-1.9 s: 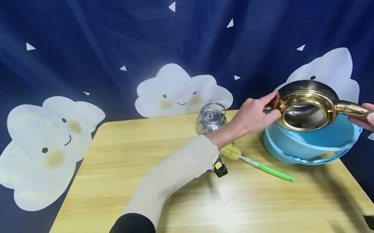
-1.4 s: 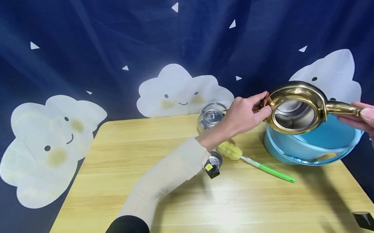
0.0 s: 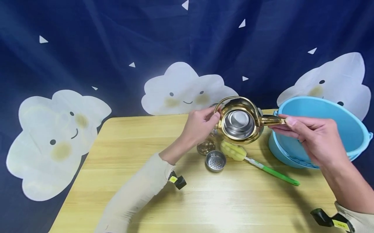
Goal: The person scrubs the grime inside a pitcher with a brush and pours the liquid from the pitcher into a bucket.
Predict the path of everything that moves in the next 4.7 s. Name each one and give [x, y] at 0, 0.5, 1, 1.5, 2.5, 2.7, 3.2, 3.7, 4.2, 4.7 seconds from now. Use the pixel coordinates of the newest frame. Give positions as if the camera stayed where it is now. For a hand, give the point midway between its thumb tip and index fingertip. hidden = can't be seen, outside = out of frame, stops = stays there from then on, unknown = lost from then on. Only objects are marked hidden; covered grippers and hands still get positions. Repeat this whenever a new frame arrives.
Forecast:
gold metal teapot: [240, 120] [218, 124] [199, 129] [181, 131] [167, 133] [166, 133] [166, 131] stops
left hand: [219, 113] [200, 118] [183, 122] [170, 120] [155, 123] [155, 122] [155, 119] stops
right hand: [284, 119] [256, 120] [233, 122] [213, 128] [193, 129] [192, 128] [191, 127] [192, 124] [194, 124] [196, 125]

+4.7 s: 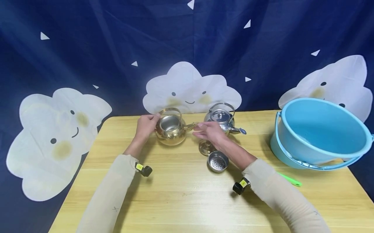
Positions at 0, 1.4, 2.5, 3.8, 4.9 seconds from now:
left hand: [158, 117] [164, 104] [190, 102] [206, 105] [211, 113]
right hand: [198, 125] [213, 128] [222, 128] [238, 128] [238, 130]

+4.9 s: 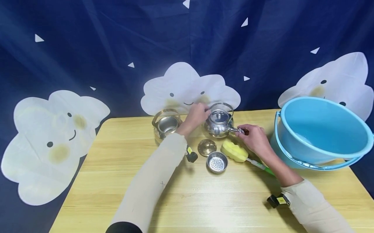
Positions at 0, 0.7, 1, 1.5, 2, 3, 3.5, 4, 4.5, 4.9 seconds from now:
silver metal teapot: [219, 124] [219, 121] [219, 121] [217, 121] [215, 126] [204, 143] [197, 152] [188, 160] [184, 165] [184, 166]
silver teapot lid: [219, 116] [219, 114] [219, 113] [218, 113] [215, 117] [204, 134] [196, 143] [188, 150] [183, 156] [183, 157]
left hand: [210, 113] [208, 110] [207, 109] [205, 109] [199, 114] [185, 134] [178, 143] [170, 152] [168, 155] [168, 156]
right hand: [237, 131] [238, 126] [240, 125] [241, 125] [239, 129] [231, 146] [222, 155] [214, 161] [208, 165] [207, 166]

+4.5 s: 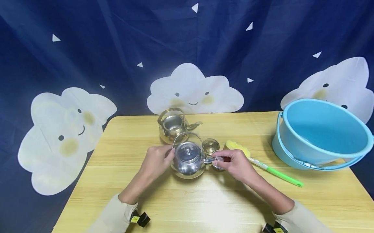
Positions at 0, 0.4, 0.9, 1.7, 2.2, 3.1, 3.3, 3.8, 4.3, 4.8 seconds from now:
left hand: [173, 151] [173, 152] [174, 154] [171, 155] [171, 156] stops
right hand: [211, 162] [210, 163] [211, 163] [210, 162] [205, 154] [182, 154] stops

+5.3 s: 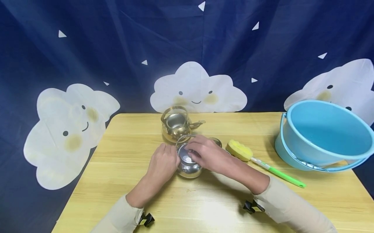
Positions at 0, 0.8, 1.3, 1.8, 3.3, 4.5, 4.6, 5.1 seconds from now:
silver teapot lid: [188, 153] [199, 149] [207, 149] [214, 149] [239, 159] [241, 170] stops
right hand: [187, 152] [197, 148] [204, 148] [214, 149] [239, 158] [240, 170] stops

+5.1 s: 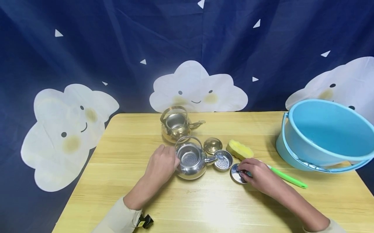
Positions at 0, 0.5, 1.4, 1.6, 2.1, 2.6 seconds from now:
right hand: [239, 173] [238, 173] [238, 173] [238, 173] [236, 165] [225, 161]

